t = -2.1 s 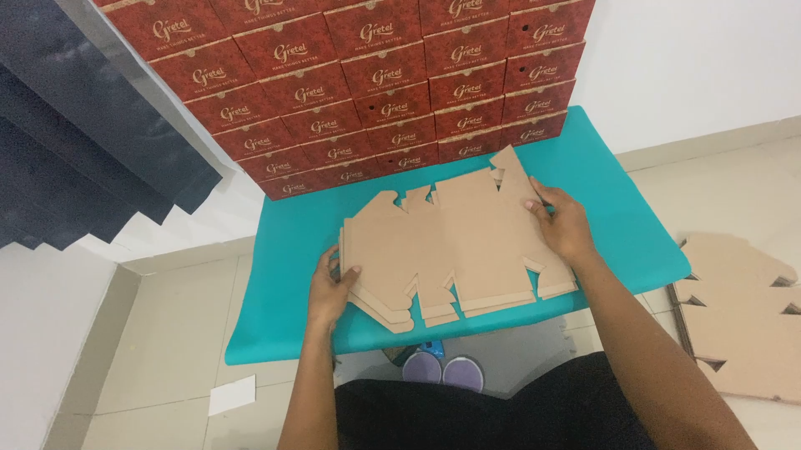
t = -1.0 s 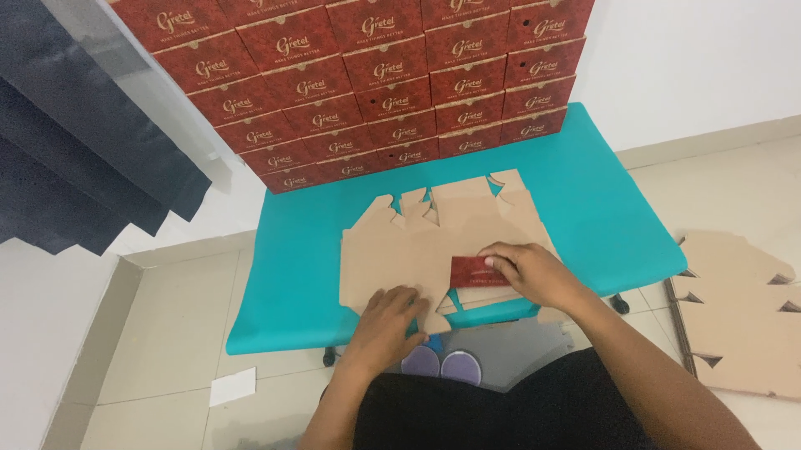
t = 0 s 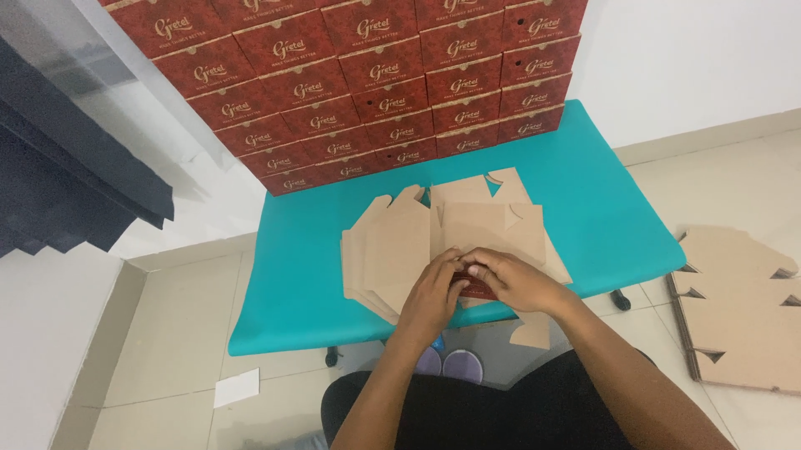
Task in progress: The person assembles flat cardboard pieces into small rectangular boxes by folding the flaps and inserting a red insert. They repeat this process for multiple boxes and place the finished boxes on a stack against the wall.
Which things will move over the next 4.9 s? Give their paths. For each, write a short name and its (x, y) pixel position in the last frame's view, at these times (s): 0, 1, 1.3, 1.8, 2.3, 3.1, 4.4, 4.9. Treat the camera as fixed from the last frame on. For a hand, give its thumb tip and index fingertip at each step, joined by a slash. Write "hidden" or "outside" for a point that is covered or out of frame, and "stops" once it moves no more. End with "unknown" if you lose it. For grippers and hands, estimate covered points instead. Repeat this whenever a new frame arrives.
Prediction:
red and tan folding cardboard box: (463, 245) (452, 232) (447, 232) (444, 231) (452, 226) (469, 252) (448, 241) (448, 240)
left hand: (468, 279)/(464, 271) (442, 266)/(441, 267) (438, 271)/(438, 270) (444, 272)/(445, 263) (425, 258)/(433, 257) (448, 313)/(447, 309) (432, 275)/(431, 271) (434, 276)/(433, 272)
right hand: (469, 265)/(458, 271) (465, 260)/(452, 254) (465, 256)/(466, 257) (461, 265)/(458, 261) (450, 295)/(432, 269) (505, 330)/(463, 286) (466, 260)/(456, 268) (468, 264)/(454, 268)

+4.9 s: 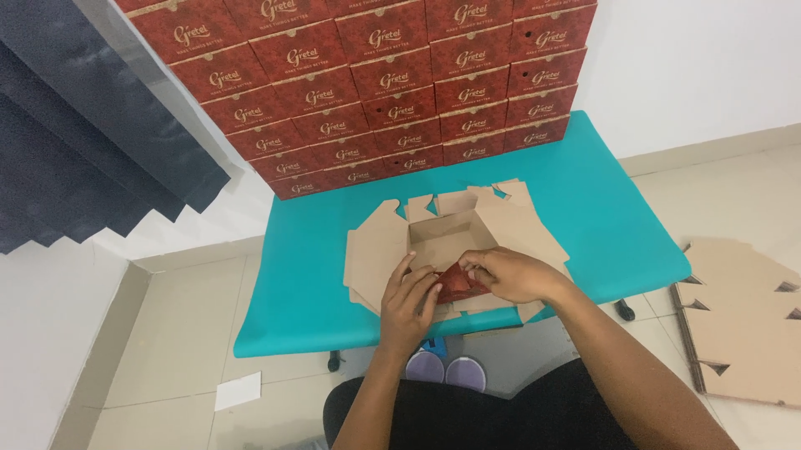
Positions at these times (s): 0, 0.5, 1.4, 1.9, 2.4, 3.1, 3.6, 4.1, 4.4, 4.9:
red and tan folding cardboard box: (456, 247) (452, 248) (459, 246) (460, 245) (455, 243) (451, 242) (451, 239) (453, 236) (444, 243) (434, 256)
left hand: (441, 283)/(440, 278) (439, 286)/(437, 286) (446, 280)/(450, 271) (452, 282)/(456, 275) (463, 285)/(465, 278) (452, 282)/(454, 276) (463, 276)/(465, 267) (462, 272)/(466, 263) (471, 281)/(469, 261) (383, 200)/(373, 201)
right hand: (474, 272)/(460, 275) (465, 276)/(459, 277) (537, 293)/(506, 289) (493, 253)/(490, 254) (489, 264)/(482, 269) (496, 250)/(483, 255) (495, 245)/(485, 245) (488, 261)/(475, 258) (488, 259)/(470, 254) (470, 249)/(471, 222)

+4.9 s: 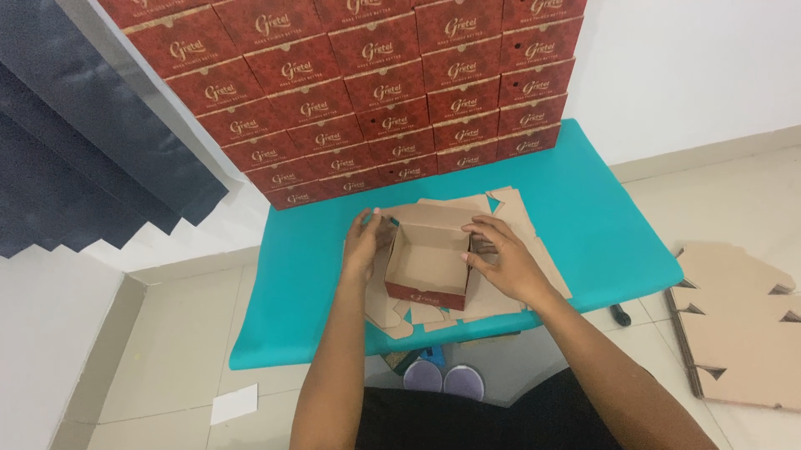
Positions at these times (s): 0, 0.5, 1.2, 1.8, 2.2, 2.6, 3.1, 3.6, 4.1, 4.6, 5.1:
red and tan folding cardboard box: (429, 262) (429, 262) (434, 250) (437, 250) (436, 248) (436, 248) (435, 247) (305, 224) (296, 216) stops
red and tan folding cardboard box: (482, 260) (482, 260) (482, 260) (482, 260) (482, 260) (482, 260) (482, 260) (482, 260) (482, 260) (360, 249) (443, 270)
left hand: (377, 208)/(368, 209) (367, 220)/(367, 221) (391, 250)/(392, 246) (400, 262)/(401, 258) (403, 255)/(396, 226) (406, 272)/(410, 255) (405, 274)/(381, 247) (267, 239)/(263, 232) (267, 232)/(263, 225) (402, 327)/(399, 289) (402, 336)/(405, 326)
right hand: (464, 255)/(464, 228) (478, 209)/(492, 201) (475, 229)/(475, 213) (476, 249)/(473, 227) (461, 249)/(454, 217) (462, 260)/(450, 245) (466, 257)/(472, 222) (325, 227)/(332, 205) (318, 212)/(320, 198) (419, 288)/(409, 261) (484, 318)/(468, 305)

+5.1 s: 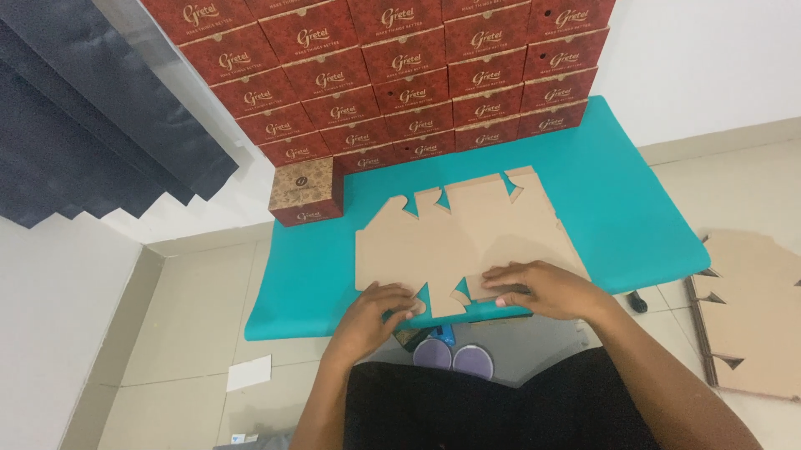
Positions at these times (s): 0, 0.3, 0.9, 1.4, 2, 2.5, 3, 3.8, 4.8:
red and tan folding cardboard box: (466, 244) (467, 241) (469, 231) (479, 240) (479, 234) (484, 236) (472, 231) (478, 235) (465, 228)
left hand: (413, 313)/(417, 304) (412, 312)/(413, 292) (429, 269)/(434, 262) (473, 258)/(471, 254) (468, 251)/(465, 248) (484, 262)/(485, 256) (464, 263)/(473, 257) (450, 261)/(459, 243) (437, 255)/(449, 235)
right hand: (497, 299)/(481, 285) (499, 268)/(486, 275) (495, 237)/(483, 245) (484, 253)/(471, 265) (494, 258)/(479, 265) (492, 259)/(476, 268) (480, 253)/(460, 239) (542, 334)/(517, 258) (531, 334)/(503, 288)

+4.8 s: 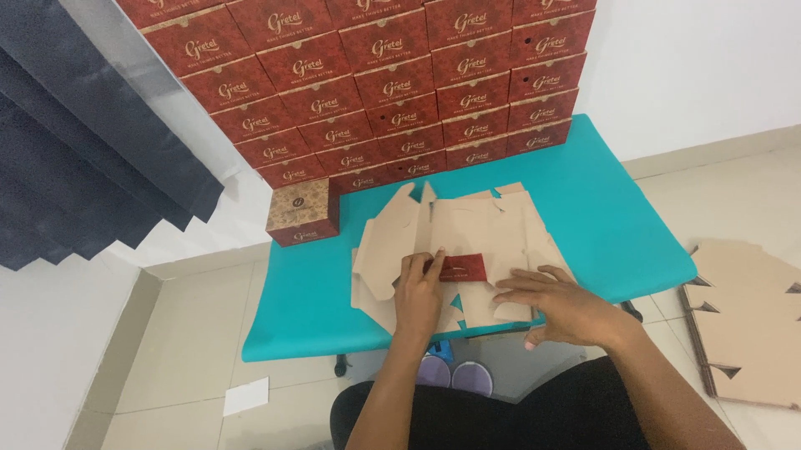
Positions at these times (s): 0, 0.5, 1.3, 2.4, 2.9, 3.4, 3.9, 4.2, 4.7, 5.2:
red and tan folding cardboard box: (458, 244) (457, 235) (459, 233) (421, 248) (459, 242) (461, 250) (454, 244) (456, 239) (447, 239) (447, 240)
left hand: (432, 271)/(442, 251) (442, 267)/(453, 251) (457, 268)/(462, 255) (337, 239)/(331, 233) (457, 299)/(449, 263) (441, 314)/(444, 307) (427, 291)/(428, 287) (412, 293)/(413, 287) (431, 268)/(430, 254) (435, 275)/(441, 259)
right hand: (524, 347)/(496, 302) (487, 260)/(481, 259) (482, 266)/(469, 253) (501, 246)/(492, 206) (500, 276)/(495, 259) (484, 309)/(467, 284) (486, 282)/(477, 279) (488, 261)/(481, 270) (464, 260)/(455, 267) (513, 270)/(475, 269)

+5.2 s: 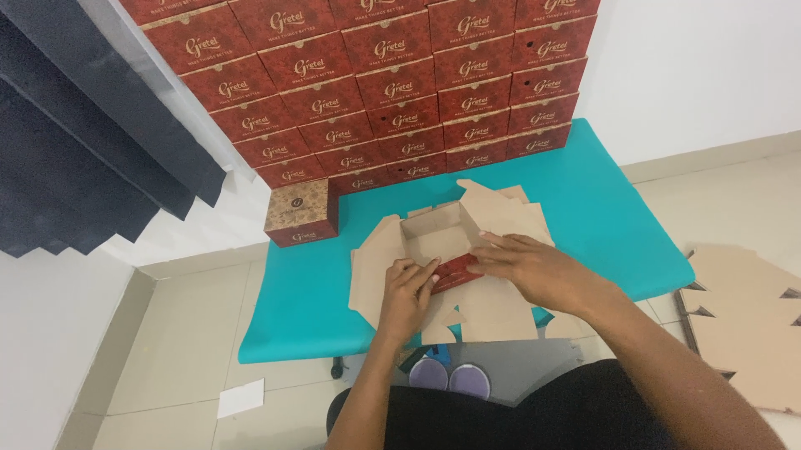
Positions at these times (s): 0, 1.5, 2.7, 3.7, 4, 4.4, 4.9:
red and tan folding cardboard box: (448, 241) (454, 244) (455, 241) (454, 257) (456, 262) (457, 270) (461, 273)
left hand: (435, 276)/(441, 260) (456, 278)/(461, 272) (460, 275)/(462, 270) (387, 218)/(379, 215) (378, 233)/(376, 227) (422, 280)/(412, 274) (426, 281)/(422, 275)
right hand: (514, 272)/(476, 271) (488, 267)/(479, 266) (479, 267)/(472, 264) (492, 191)/(501, 180) (503, 213)/(498, 190) (492, 253)/(494, 241) (493, 259)/(494, 244)

